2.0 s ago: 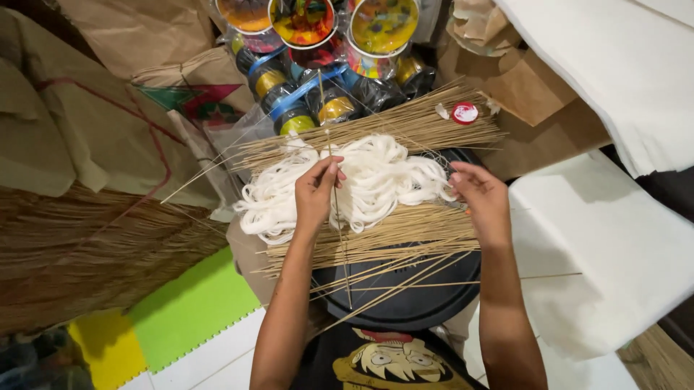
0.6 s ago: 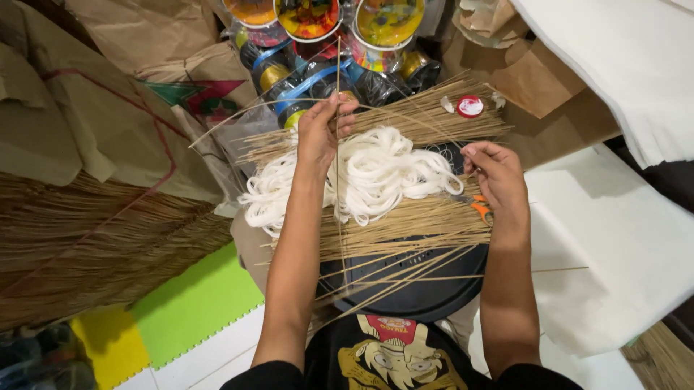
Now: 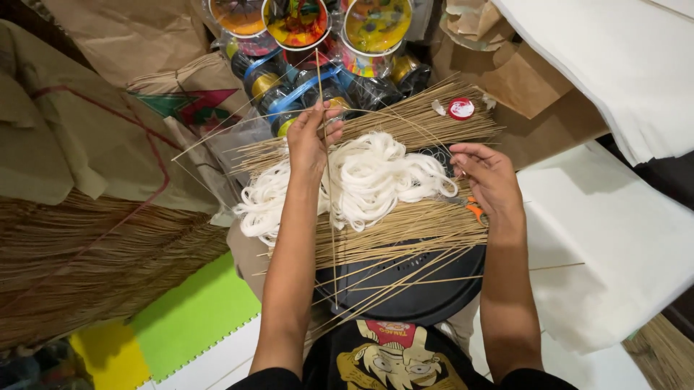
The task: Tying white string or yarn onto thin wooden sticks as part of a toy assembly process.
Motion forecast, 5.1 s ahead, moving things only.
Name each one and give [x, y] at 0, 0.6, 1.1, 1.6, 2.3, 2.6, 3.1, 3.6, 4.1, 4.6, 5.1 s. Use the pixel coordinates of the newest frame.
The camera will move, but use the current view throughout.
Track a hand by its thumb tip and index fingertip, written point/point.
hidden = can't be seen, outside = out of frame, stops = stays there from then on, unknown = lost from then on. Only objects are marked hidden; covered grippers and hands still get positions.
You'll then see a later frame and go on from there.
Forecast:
crossed bamboo kite frame with string: [322, 108] [329, 111] [335, 111] [342, 110] [336, 109] [327, 109] [320, 108] stops
left hand: [320, 103]/[327, 104] [326, 104]/[335, 106] [331, 106]/[340, 109] [339, 109]/[347, 111] [333, 108]/[341, 110] [325, 107]/[333, 109] [317, 106]/[325, 109] [315, 108]/[324, 112] stops
right hand: [458, 160]/[455, 147] [450, 161]/[444, 151] [443, 165]/[433, 152] [436, 160]/[431, 153] [434, 167]/[433, 147] [434, 172]/[431, 155] [433, 169]/[427, 157] [435, 179]/[435, 160] [436, 175]/[436, 161] [439, 170]/[433, 163] [442, 179]/[438, 165]

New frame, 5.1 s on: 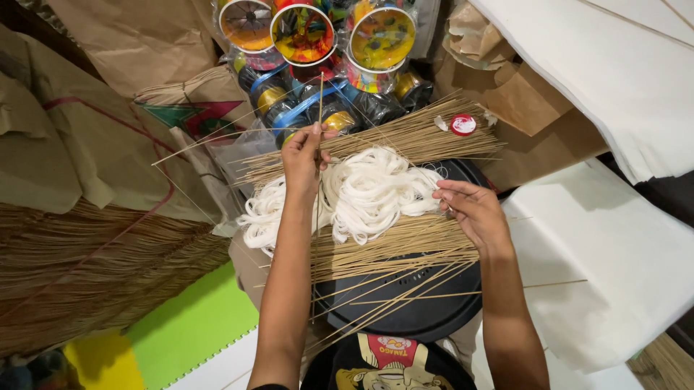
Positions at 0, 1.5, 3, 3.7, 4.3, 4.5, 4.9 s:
crossed bamboo kite frame with string: [320, 126] [302, 118] [292, 119] [293, 129] [295, 129] [294, 128] [299, 122]
left hand: [317, 124]/[324, 127] [303, 115]/[315, 119] [291, 112]/[304, 116] [293, 125]/[305, 128] [293, 124]/[306, 128] [293, 124]/[306, 128] [300, 119]/[311, 123]
right hand: [445, 198]/[440, 183] [438, 178]/[434, 172] [419, 196]/[423, 185] [437, 193]/[432, 192] [433, 203]/[425, 203] [429, 206]/[422, 206] [418, 221]/[410, 218]

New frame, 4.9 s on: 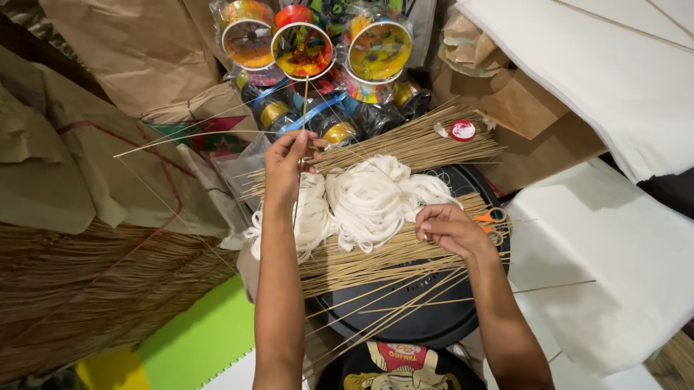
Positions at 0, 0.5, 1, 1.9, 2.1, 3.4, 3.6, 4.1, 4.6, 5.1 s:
crossed bamboo kite frame with string: [303, 134] [303, 135] [310, 129] [375, 142] [409, 140] [406, 206] [433, 207] [530, 72] [518, 61] [370, 190]
left hand: [303, 132]/[314, 135] [303, 131]/[314, 135] [311, 126]/[321, 130] [391, 157]/[398, 159] [379, 155]/[374, 135] [377, 226]/[363, 193] [387, 208]/[376, 175] [380, 222]/[348, 195] [386, 199]/[388, 196] [377, 227]/[373, 224]
right hand: [423, 226]/[415, 224] [422, 227]/[420, 218] [432, 212]/[427, 202] [413, 122]/[403, 125] [441, 112]/[432, 116] [452, 262]/[435, 259] [510, 244]/[500, 237] [637, 65]/[607, 59] [616, 76]/[591, 65] [388, 229]/[385, 224]

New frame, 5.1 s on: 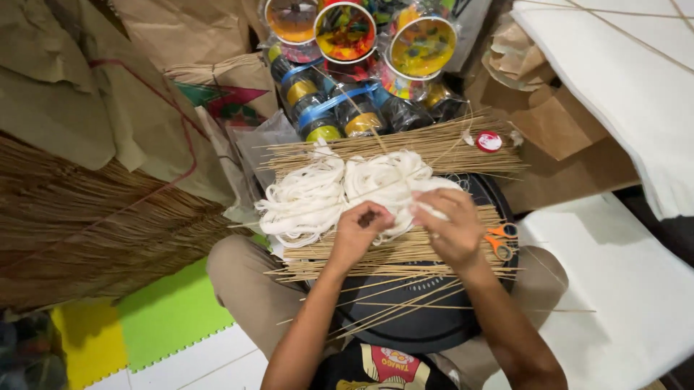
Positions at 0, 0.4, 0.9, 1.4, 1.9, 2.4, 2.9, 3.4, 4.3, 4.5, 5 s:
crossed bamboo kite frame with string: [399, 179] [401, 184] [406, 188] [403, 197] [403, 198] [403, 199] [395, 198] [384, 207] [399, 178] [404, 172] [409, 163]
left hand: [397, 219]/[393, 215] [386, 227]/[389, 207] [398, 250]/[400, 248] [395, 218]/[389, 217] [386, 209]/[388, 198] [386, 208]/[386, 199] [376, 207]/[377, 208] [366, 223]/[369, 222] [382, 189]/[384, 188] [386, 187]/[389, 185] [392, 177]/[395, 174]
right hand: [414, 219]/[411, 214] [407, 217]/[402, 208] [413, 222]/[409, 209] [425, 221]/[422, 217] [413, 206]/[414, 204] [413, 208]/[413, 205] [425, 200]/[427, 202] [447, 197]/[436, 199] [418, 207]/[416, 206] [423, 203]/[421, 203] [424, 199]/[424, 201]

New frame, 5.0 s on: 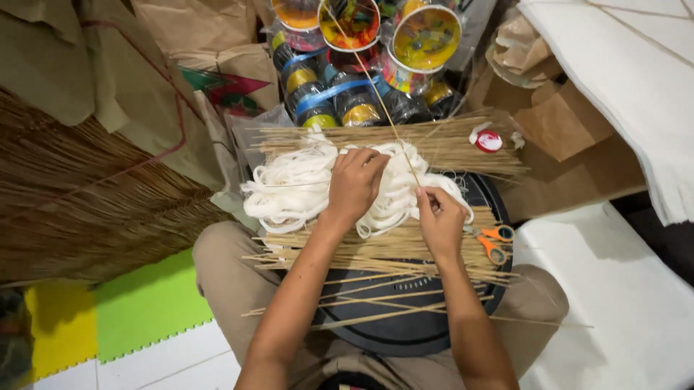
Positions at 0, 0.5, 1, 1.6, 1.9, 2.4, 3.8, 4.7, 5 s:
crossed bamboo kite frame with string: [403, 149] [401, 140] [402, 140] [388, 146] [385, 149] [386, 162] [390, 163] [395, 139] [386, 147]
left hand: [384, 162]/[388, 160] [376, 152]/[384, 150] [376, 150]/[388, 147] [359, 155]/[372, 152] [358, 159]/[371, 156] [374, 178]/[373, 170] [402, 187]/[395, 163] [359, 174]/[364, 139] [356, 198]/[353, 163]
right hand: [417, 190]/[416, 192] [411, 189]/[432, 179] [414, 189]/[418, 184] [396, 199]/[401, 188] [394, 200]/[398, 193] [399, 198]/[402, 191] [405, 194]/[409, 184] [411, 135]/[412, 130] [414, 144]/[436, 120]

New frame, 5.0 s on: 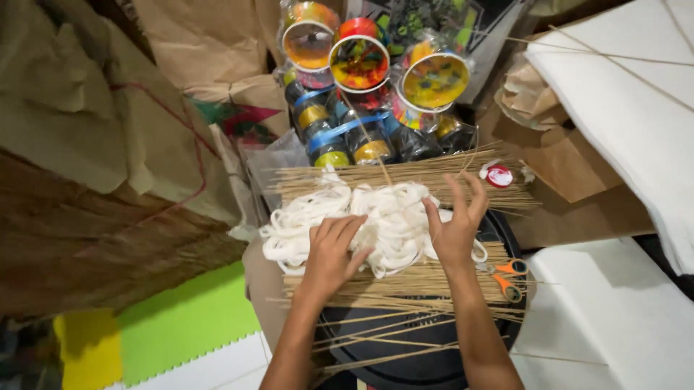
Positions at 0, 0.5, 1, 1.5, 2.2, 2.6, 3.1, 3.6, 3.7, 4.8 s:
crossed bamboo kite frame with string: [397, 202] [399, 207] [405, 213] [406, 218] [406, 177] [403, 178] [500, 168] [427, 170] [414, 182] [406, 140]
left hand: [370, 250]/[365, 218] [371, 243]/[365, 217] [385, 261]/[373, 224] [367, 251]/[377, 237] [370, 218]/[376, 210] [370, 219]/[374, 213] [396, 245]/[393, 226] [375, 210]/[372, 184] [374, 170]/[374, 141] [325, 137]/[326, 136]
right hand: [424, 198]/[445, 177] [449, 212]/[461, 175] [455, 201]/[454, 183] [451, 164]/[448, 152] [487, 211]/[430, 196] [447, 230]/[421, 195] [539, 189]/[517, 173] [461, 143]/[442, 154] [437, 151]/[423, 163] [462, 158]/[462, 146]

